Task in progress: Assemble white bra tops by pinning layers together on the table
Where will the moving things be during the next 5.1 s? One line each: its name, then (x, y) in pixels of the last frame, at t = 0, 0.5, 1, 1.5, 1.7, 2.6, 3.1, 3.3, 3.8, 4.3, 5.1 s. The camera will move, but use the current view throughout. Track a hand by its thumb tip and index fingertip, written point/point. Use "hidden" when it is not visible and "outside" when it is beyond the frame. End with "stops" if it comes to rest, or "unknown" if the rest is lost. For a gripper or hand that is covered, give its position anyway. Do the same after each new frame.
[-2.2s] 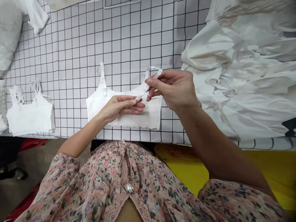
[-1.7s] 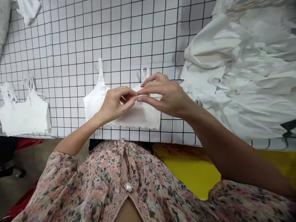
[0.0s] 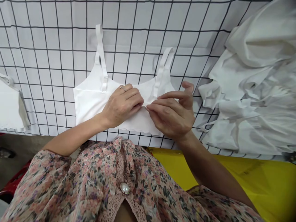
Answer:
left hand: (138, 99)/(138, 106) (139, 100)/(137, 108) (140, 101)/(138, 108) (143, 100)/(139, 103) (141, 102)/(140, 106) (147, 107)/(140, 105) (151, 110)/(139, 103) (152, 110)/(139, 105) (151, 109)/(145, 102) (153, 108)/(146, 108) (150, 106)/(145, 112)
right hand: (146, 107)/(144, 111) (143, 109)/(140, 111) (145, 108)/(142, 110) (152, 105)/(148, 110) (148, 106)/(143, 108) (155, 113)/(146, 116) (143, 111)/(145, 109) (145, 108)/(147, 111) (154, 110)/(153, 113) (146, 113)/(152, 117) (146, 113)/(152, 116)

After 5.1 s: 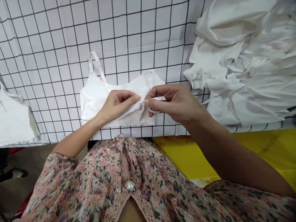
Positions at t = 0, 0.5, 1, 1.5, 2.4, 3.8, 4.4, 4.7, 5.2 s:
left hand: (143, 98)/(140, 105) (142, 99)/(139, 107) (142, 99)/(139, 107) (142, 99)/(140, 107) (141, 99)/(138, 108) (147, 98)/(138, 107) (145, 98)/(134, 109) stops
right hand: (141, 105)/(147, 107) (136, 106)/(147, 107) (143, 102)/(150, 102) (137, 106)/(148, 106) (137, 107)/(146, 107) (135, 108)/(145, 107) (136, 109)/(147, 108) (136, 109)/(145, 108) (137, 105)/(146, 108)

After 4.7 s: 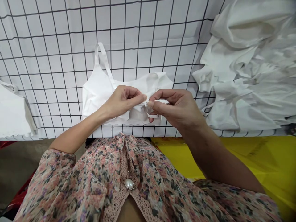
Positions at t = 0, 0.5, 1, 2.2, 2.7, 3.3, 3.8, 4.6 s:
left hand: (150, 98)/(138, 108) (154, 97)/(140, 107) (150, 103)/(155, 95) (149, 102)/(148, 101) stops
right hand: (142, 108)/(151, 107) (144, 103)/(151, 108) (152, 99)/(158, 108) (149, 97)/(150, 101) (148, 99)/(148, 103) (150, 99)/(150, 103) (149, 99)/(150, 103) (148, 101)/(149, 103)

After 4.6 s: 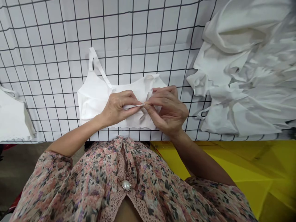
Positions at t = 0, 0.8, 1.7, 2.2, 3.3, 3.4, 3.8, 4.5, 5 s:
white bra top: (121, 106) (121, 110) (121, 111) (121, 114) (122, 116) (124, 113) (124, 109) (116, 111) (118, 111)
left hand: (143, 107)/(143, 108) (141, 103)/(140, 104) (88, 116)/(85, 111) (82, 119)/(83, 119) (103, 114)/(97, 97) (111, 113)/(110, 95) (122, 115)/(119, 92) (98, 118)/(88, 99) (121, 118)/(124, 101)
right hand: (143, 106)/(144, 108) (138, 100)/(147, 101) (151, 116)/(152, 118) (155, 119)/(152, 121) (147, 98)/(149, 78) (154, 69)/(153, 57) (153, 30)/(147, 20) (136, 117)/(143, 91) (126, 119)/(133, 94)

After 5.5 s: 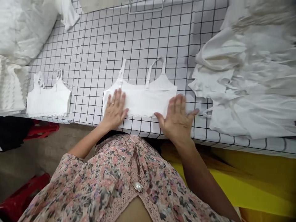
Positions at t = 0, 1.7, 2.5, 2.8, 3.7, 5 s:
white bra top: hidden outside (149, 11) (141, 21) (148, 5) outside

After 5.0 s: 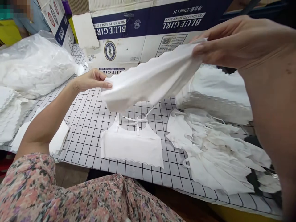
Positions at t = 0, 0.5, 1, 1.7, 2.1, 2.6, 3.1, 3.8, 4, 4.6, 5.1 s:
white bra top: (150, 79) (179, 32) (151, 44) (137, 134) (139, 143) (136, 143) (139, 147) (136, 147) (136, 146) (135, 146) (131, 142)

